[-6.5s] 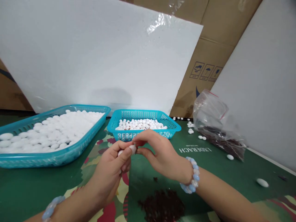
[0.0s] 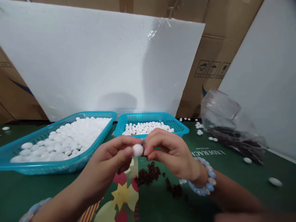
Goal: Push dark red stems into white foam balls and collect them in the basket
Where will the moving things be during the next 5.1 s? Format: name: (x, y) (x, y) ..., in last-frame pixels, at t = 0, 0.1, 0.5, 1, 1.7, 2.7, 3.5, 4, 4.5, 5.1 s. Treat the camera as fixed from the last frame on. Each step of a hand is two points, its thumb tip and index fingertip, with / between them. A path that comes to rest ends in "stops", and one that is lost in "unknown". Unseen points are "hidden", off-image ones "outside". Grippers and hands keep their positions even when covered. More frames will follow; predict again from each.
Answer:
white foam ball: (137, 150) (138, 149) (141, 152) (141, 154) (141, 152) (143, 154) (146, 147) (148, 142) (147, 148) (146, 153)
white foam ball: hidden hidden (124, 156) (124, 157) (127, 156) (125, 155) (129, 147) (132, 142) (130, 147) (130, 150)
dark red stem: (144, 154) (144, 154) (148, 155) hidden hidden (149, 155) (151, 144) (155, 144) hidden hidden
left hand: (137, 147)/(141, 149) (138, 147)/(142, 150) (141, 152)/(141, 154) (143, 156)/(146, 156) (142, 152)/(146, 153) (141, 155)/(146, 151) unknown
right hand: (145, 153)/(148, 161) (144, 153)/(147, 160) (144, 149)/(151, 158) (143, 149)/(152, 157) (139, 153)/(150, 157) (144, 162)/(151, 156) (150, 145)/(153, 150) (155, 144)/(157, 148) (148, 147)/(156, 152) (143, 145)/(158, 151)

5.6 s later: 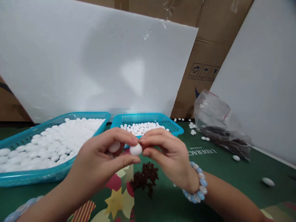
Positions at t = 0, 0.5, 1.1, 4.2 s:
white foam ball: (136, 150) (137, 144) (151, 122) hidden
left hand: (138, 153)/(138, 150) (138, 148)/(139, 146) (74, 127)/(70, 130) unknown
right hand: (140, 149)/(139, 150) (140, 145)/(140, 145) (153, 126)/(158, 118) (147, 161)/(143, 158)

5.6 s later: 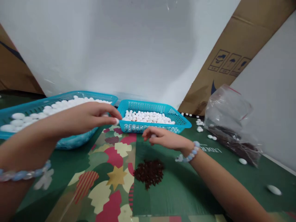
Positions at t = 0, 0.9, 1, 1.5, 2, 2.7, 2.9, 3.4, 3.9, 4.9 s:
white foam ball: (154, 136) hidden hidden hidden hidden (166, 146) (177, 144) (188, 145) (185, 147) (185, 153)
white foam ball: hidden (117, 129) (116, 127) (118, 132) (123, 139) hidden hidden hidden hidden hidden
white foam ball: (116, 121) (129, 112) (127, 109) (133, 115) (143, 125) (144, 136) (148, 139) (149, 144) (151, 152) (155, 161)
white foam ball: hidden hidden (122, 116) (126, 123) (128, 127) (133, 135) (135, 139) (136, 141) (136, 144) (136, 152)
dark red stem: hidden hidden hidden hidden hidden hidden hidden (166, 154) (166, 160) (165, 168)
left hand: (119, 121)/(118, 124) (128, 101)/(132, 111) (124, 99)/(131, 107) (134, 109)/(138, 116) (146, 124)/(149, 121) (150, 140)/(146, 132) (151, 144)/(151, 136) (154, 153)/(148, 141) (156, 168)/(147, 147) (163, 179)/(139, 170)
right hand: (148, 141)/(142, 142) (164, 145)/(154, 146) (160, 152)/(151, 153) (157, 159)/(156, 161) (157, 162)/(151, 161) (157, 158)/(158, 159) (164, 165)/(166, 162) (164, 156)/(165, 161) (164, 156)/(171, 164) (158, 164)/(171, 172)

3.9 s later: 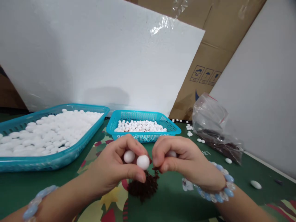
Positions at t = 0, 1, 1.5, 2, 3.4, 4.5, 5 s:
white foam ball: (143, 162) (146, 171) (146, 172) (146, 178) (149, 160) hidden hidden
white foam ball: (129, 157) (129, 164) (127, 170) hidden hidden hidden hidden
dark red stem: (156, 169) (156, 176) (154, 175) hidden hidden hidden hidden
left hand: (148, 177)/(139, 158) (155, 188)/(132, 182) (158, 184)/(134, 189) (154, 188)/(130, 197) (148, 164)/(151, 156) (63, 124)/(40, 125) (64, 137)/(49, 149)
right hand: (153, 165)/(160, 172) (149, 174)/(162, 180) (151, 169)/(165, 180) (153, 168)/(166, 187) (149, 135)/(144, 156) (148, 152)/(153, 152) (149, 166)/(139, 169)

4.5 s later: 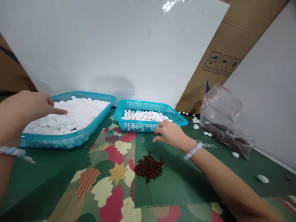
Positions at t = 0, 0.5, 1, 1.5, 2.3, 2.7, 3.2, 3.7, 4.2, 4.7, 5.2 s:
white foam ball: hidden hidden hidden (165, 140) (174, 132) (175, 135) (180, 136) (181, 139) (179, 144) (169, 141) (175, 147)
white foam ball: hidden hidden hidden hidden (129, 126) (131, 127) (132, 129) (131, 135) (130, 135) stops
white foam ball: hidden hidden hidden hidden (149, 130) (146, 125) (151, 130) (151, 138) (154, 144) (153, 148) (148, 137)
dark red stem: hidden hidden hidden hidden hidden (153, 130) (160, 135) (161, 140) (162, 146) hidden hidden
left hand: (72, 108)/(51, 108) (74, 121)/(61, 131) (59, 126)/(59, 138) unknown
right hand: (152, 139)/(158, 140) (153, 152)/(144, 154) (150, 150)/(151, 154) (150, 142)/(151, 148) (156, 127)/(154, 133) (156, 129)/(154, 137) (159, 130)/(159, 139) (162, 133)/(161, 145) (163, 142)/(162, 152) (158, 145)/(155, 140) (155, 139)/(143, 135)

